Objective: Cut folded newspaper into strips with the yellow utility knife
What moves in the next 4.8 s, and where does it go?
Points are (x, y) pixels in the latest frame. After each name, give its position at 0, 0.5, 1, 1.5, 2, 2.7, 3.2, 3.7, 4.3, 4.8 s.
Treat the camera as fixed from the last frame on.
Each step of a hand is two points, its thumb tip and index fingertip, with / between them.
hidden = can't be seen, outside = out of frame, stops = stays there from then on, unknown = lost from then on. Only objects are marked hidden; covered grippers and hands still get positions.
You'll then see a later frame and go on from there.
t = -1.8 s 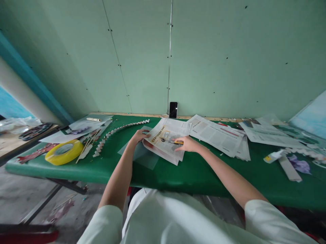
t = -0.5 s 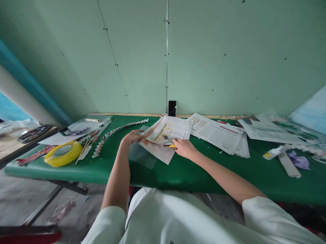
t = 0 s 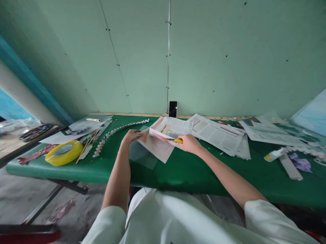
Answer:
yellow utility knife: (177, 141) (179, 140) (181, 138) (184, 135) (191, 131) (202, 121) (213, 120) (214, 124) (176, 149) (177, 146)
folded newspaper with red headline: (171, 131) (170, 133) (171, 134) (172, 135) (175, 134) (179, 129) (184, 137) (184, 138) (178, 134) (180, 133)
left hand: (145, 134)/(141, 132) (145, 135)/(141, 133) (155, 130)/(154, 130) (158, 135)/(152, 136) unknown
right hand: (176, 143)/(178, 144) (175, 145)/(182, 146) (176, 143)/(181, 142) (178, 140)/(181, 140) (184, 135)/(189, 135) (195, 124)/(197, 124) (206, 121)/(208, 124) (210, 124)/(213, 124) (172, 154)/(173, 148) (173, 148)/(175, 149)

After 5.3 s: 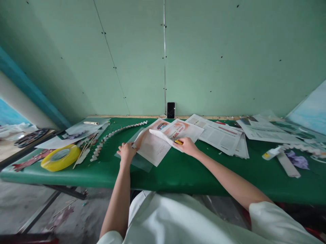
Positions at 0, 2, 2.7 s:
left hand: (137, 147)/(133, 143) (140, 142)/(133, 134) (139, 143)/(142, 139)

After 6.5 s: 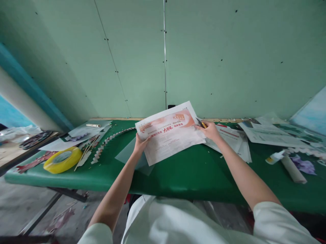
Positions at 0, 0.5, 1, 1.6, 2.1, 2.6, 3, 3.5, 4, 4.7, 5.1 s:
yellow utility knife: (203, 124) (207, 121) (199, 127) (196, 128) (192, 136) (195, 132) (197, 130) (197, 128) (200, 128) (197, 130) (194, 133)
folded newspaper with red headline: (170, 133) (169, 119) (164, 127) (163, 125) (163, 125) (163, 124) (163, 131) (163, 130) (163, 128) (167, 137) (165, 140)
left hand: (151, 136)/(143, 130) (144, 124)/(143, 123) (144, 129)/(142, 126) (143, 127)/(142, 126) (145, 130)/(143, 129) (145, 129)/(142, 128) (144, 130)/(143, 130) (143, 131)/(142, 129) (143, 132)/(142, 129) (147, 134)/(147, 135) (147, 136)/(146, 138)
right hand: (195, 126)/(200, 128) (197, 123)/(207, 127) (191, 128)/(197, 131) (190, 128)/(195, 132) (185, 136)/(190, 138) (189, 131)/(194, 136) (190, 131)/(195, 134) (191, 130)/(194, 131) (193, 129)/(194, 130) (191, 132)/(195, 135) (189, 135)/(192, 136)

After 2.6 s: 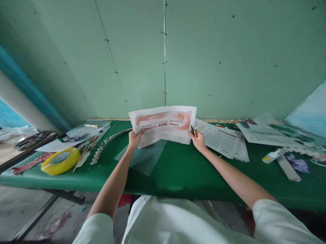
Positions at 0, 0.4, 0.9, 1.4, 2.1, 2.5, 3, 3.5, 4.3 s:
yellow utility knife: (194, 132) (196, 130) (197, 128) (200, 129) (197, 130) (194, 133) (175, 147) (169, 151) (181, 137)
folded newspaper with red headline: (163, 125) (163, 131) (163, 130) (163, 128) (167, 137) (165, 140) (162, 141) (165, 141) (168, 135)
translucent plastic sheet: (142, 154) (142, 154) (142, 154) (142, 154) (142, 154) (142, 154) (142, 154) (142, 154) (112, 178)
left hand: (145, 129)/(142, 129) (145, 131)/(143, 130) (144, 131)/(142, 129) (143, 132)/(142, 129) (147, 134)/(147, 136) (147, 137)/(146, 138) (145, 139)/(145, 138) (146, 135)/(146, 137) (113, 195)/(122, 173)
right hand: (189, 131)/(193, 136) (189, 131)/(195, 134) (190, 130)/(193, 132) (193, 129)/(194, 130) (190, 132)/(194, 135) (189, 135)/(191, 136) (171, 149)/(170, 144) (170, 151)/(164, 147) (178, 137)/(178, 138)

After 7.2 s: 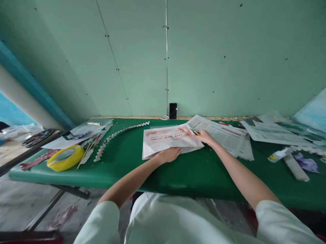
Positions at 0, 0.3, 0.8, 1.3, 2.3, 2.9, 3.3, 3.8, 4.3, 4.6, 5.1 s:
yellow utility knife: (196, 133) (195, 133) (194, 134) (177, 137) (179, 136) (190, 136) (192, 136) (179, 145) (174, 162) stops
folded newspaper with red headline: (171, 140) (170, 140) (168, 140) (151, 144) stops
left hand: (182, 150)/(182, 147) (191, 150)/(192, 144) (195, 152)/(199, 147) (177, 157)/(180, 150) (176, 158)/(183, 157) (181, 155)/(186, 150) (184, 153)/(186, 145) (146, 133)/(146, 130) (152, 135)/(154, 131) stops
right hand: (193, 136)/(195, 137) (193, 136)/(195, 138) (189, 137)/(194, 139) (173, 141)/(179, 141) (176, 141)/(180, 140) (185, 139)/(188, 137) (189, 138)/(191, 141) (181, 146)/(175, 142) (175, 159)/(170, 160) stops

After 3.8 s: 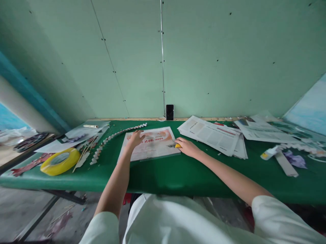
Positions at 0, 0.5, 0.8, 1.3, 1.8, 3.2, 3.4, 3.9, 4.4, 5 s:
yellow utility knife: (176, 146) (171, 163) (173, 162) (173, 162) (169, 164) (174, 158) (169, 159) stops
left hand: (144, 135)/(143, 131) (149, 136)/(151, 133) (149, 138)/(151, 134) (149, 139)/(151, 134) (149, 139)/(151, 134) (153, 142)/(164, 142) (155, 138)/(165, 138) (149, 136)/(150, 134) (132, 149)/(131, 143) (131, 147)/(131, 144)
right hand: (178, 147)/(173, 143) (173, 160)/(168, 161) (175, 161)/(168, 159) (175, 160)/(168, 158) (171, 163)/(163, 158) (175, 157)/(168, 154) (170, 160)/(163, 155) (169, 158)/(165, 155) (169, 160)/(167, 157) (170, 158)/(169, 155)

